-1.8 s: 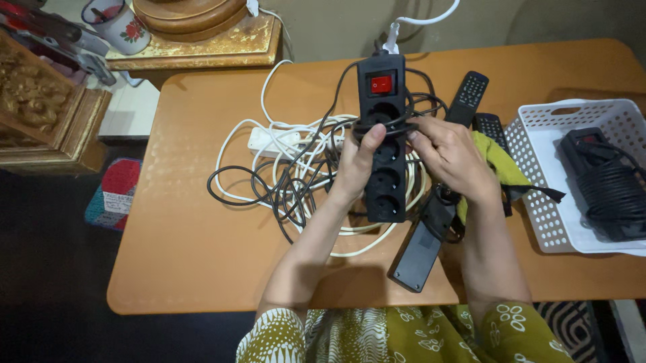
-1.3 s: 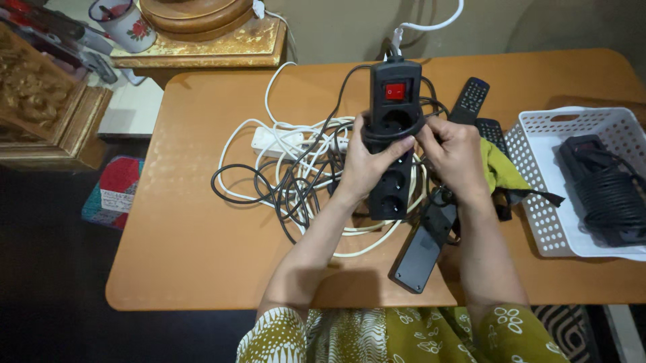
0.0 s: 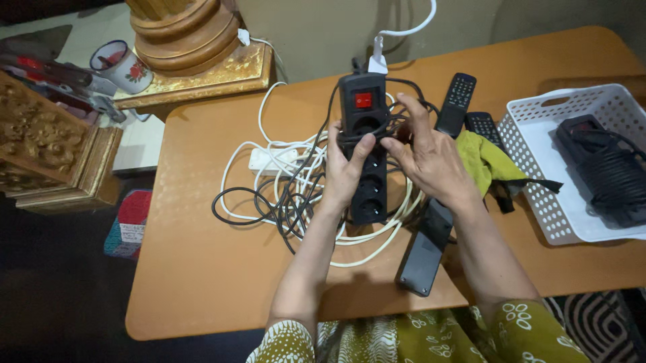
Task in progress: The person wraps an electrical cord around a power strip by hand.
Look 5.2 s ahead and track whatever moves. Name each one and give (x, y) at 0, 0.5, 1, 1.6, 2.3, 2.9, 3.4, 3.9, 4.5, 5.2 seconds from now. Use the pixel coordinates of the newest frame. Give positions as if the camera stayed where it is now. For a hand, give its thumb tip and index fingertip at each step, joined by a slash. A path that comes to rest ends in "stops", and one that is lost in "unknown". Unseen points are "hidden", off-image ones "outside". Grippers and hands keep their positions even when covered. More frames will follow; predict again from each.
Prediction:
black power strip with red switch and cord: (366, 148) (370, 151) (378, 160) (354, 154) (354, 155) (320, 141) (330, 145) (350, 145) (356, 156) (359, 145)
left hand: (370, 137)/(356, 122) (338, 135)/(366, 124) (346, 134)/(389, 138) (313, 132)/(370, 134) (326, 133)/(367, 133) (326, 119)/(310, 115) (336, 122)/(325, 119) (355, 134)/(337, 133) (365, 147)/(333, 110) (367, 158)/(329, 109)
right hand: (387, 145)/(402, 101) (387, 136)/(395, 114) (396, 144)/(405, 119) (386, 136)/(384, 134) (385, 133)/(380, 113) (381, 146)/(377, 130) (387, 155)/(385, 145) (386, 155)/(389, 150) (384, 169)/(382, 158) (380, 164)/(381, 155)

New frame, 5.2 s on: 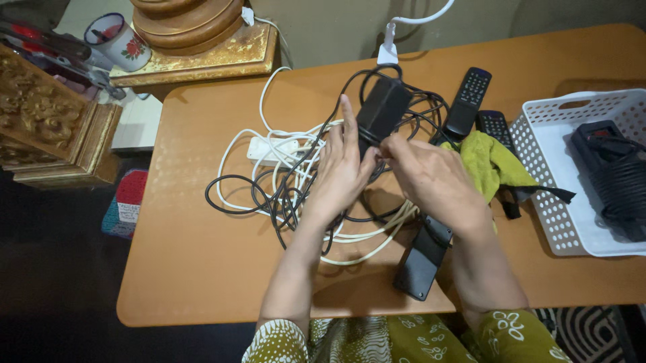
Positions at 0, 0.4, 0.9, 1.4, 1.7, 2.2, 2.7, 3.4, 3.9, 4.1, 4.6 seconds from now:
black power strip with red switch and cord: (369, 139) (372, 145) (376, 140) (358, 127) (350, 126) (370, 137) (410, 171) (430, 202) (411, 179) (409, 173) (409, 169)
left hand: (377, 152)/(340, 99) (381, 166)/(349, 96) (385, 161)/(350, 98) (381, 139)/(318, 88) (375, 134)/(308, 88) (387, 152)/(336, 94) (419, 186)/(395, 124) (432, 217)/(428, 163) (420, 198)/(404, 147) (416, 192)/(403, 145) (411, 179)/(396, 153)
right hand: (390, 161)/(392, 151) (393, 162)/(393, 150) (397, 163)/(392, 150) (385, 159)/(381, 146) (394, 162)/(396, 131) (410, 151)/(412, 133) (446, 125)/(465, 126) (480, 127)/(484, 114) (465, 116)/(469, 115) (456, 109)/(456, 115) (460, 97)/(461, 113)

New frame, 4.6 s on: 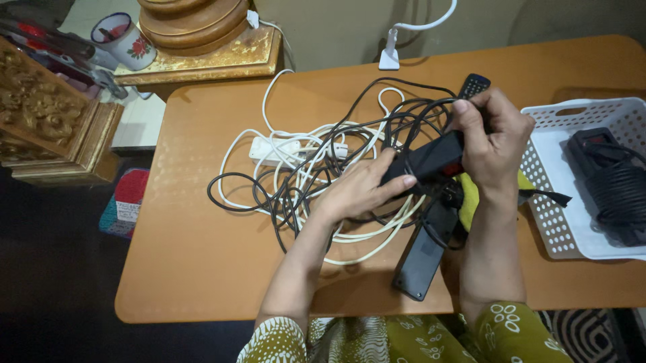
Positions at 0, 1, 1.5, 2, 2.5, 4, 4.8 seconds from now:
black power strip with red switch and cord: (409, 169) (408, 180) (359, 136) (347, 128) (334, 129) (368, 121) (386, 124)
left hand: (411, 179)/(397, 154) (388, 165)/(385, 159) (314, 126)/(347, 120) (316, 115)/(337, 136) (308, 122)/(323, 118) (347, 124)/(354, 107) (381, 133)/(366, 112)
right hand: (460, 100)/(460, 115) (445, 121)/(443, 119) (405, 130)/(405, 118) (391, 140)/(395, 130) (358, 155)/(364, 137) (379, 138)/(399, 112) (389, 119)/(410, 82)

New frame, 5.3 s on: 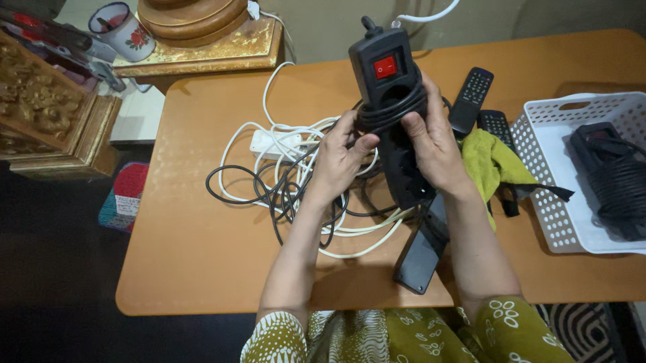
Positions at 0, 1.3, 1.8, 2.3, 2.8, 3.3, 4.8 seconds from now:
black power strip with red switch and cord: (396, 119) (400, 117) (390, 117) (377, 123) (370, 126) (353, 121) (339, 116)
left hand: (377, 136)/(371, 119) (366, 122)/(356, 112) (396, 137)/(362, 98) (388, 133)/(371, 108) (378, 126)/(368, 109) (353, 119)/(354, 99) (331, 109)/(333, 93)
right hand: (406, 115)/(413, 70) (403, 112)/(423, 74) (395, 115)/(420, 77) (395, 121)/(411, 81) (389, 122)/(404, 79) (390, 121)/(410, 72) (417, 97)/(396, 91)

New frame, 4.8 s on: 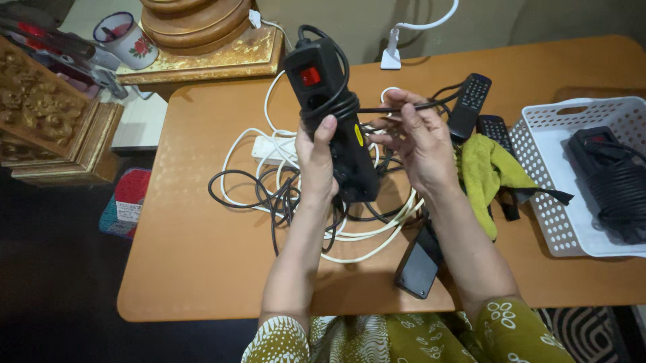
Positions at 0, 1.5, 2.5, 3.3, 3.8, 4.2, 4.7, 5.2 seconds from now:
black power strip with red switch and cord: (335, 123) (359, 148) (348, 140) (411, 167) (381, 145) (368, 140) (377, 136) (373, 134)
left hand: (328, 117)/(329, 101) (372, 162)/(337, 113) (363, 151)/(323, 109) (420, 198)/(409, 128) (356, 129)/(366, 109) (343, 121)/(358, 106) (362, 127)/(355, 118) (351, 125)/(351, 119)
right hand: (411, 104)/(391, 98) (368, 168)/(367, 153) (424, 137)/(406, 112) (430, 112)/(419, 130) (429, 132)/(413, 122) (376, 153)/(405, 111) (364, 154)/(415, 76) (361, 139)/(407, 81)

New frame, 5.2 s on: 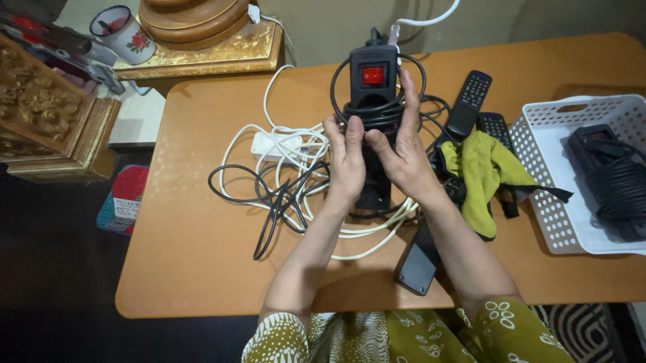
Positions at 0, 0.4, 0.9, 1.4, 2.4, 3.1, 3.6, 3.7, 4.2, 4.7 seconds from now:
black power strip with red switch and cord: (374, 129) (383, 117) (392, 119) (390, 115) (400, 123) (403, 119) (401, 118) (403, 117) (402, 122) (388, 130)
left hand: (353, 120)/(352, 113) (348, 115)/(356, 101) (357, 123)/(365, 100) (355, 119)/(331, 90) (354, 133)/(359, 115) (357, 128)/(361, 122) (357, 121)/(361, 100) (361, 120)/(362, 98) (361, 128)/(374, 98) (404, 150)/(389, 118)
right hand: (362, 134)/(409, 75) (375, 130)/(426, 67) (385, 148)/(432, 74) (383, 133)/(430, 69) (398, 151)/(449, 72) (401, 136)/(454, 70) (392, 130)/(434, 66) (389, 133)/(438, 65) (393, 139)/(423, 82) (426, 154)/(419, 86)

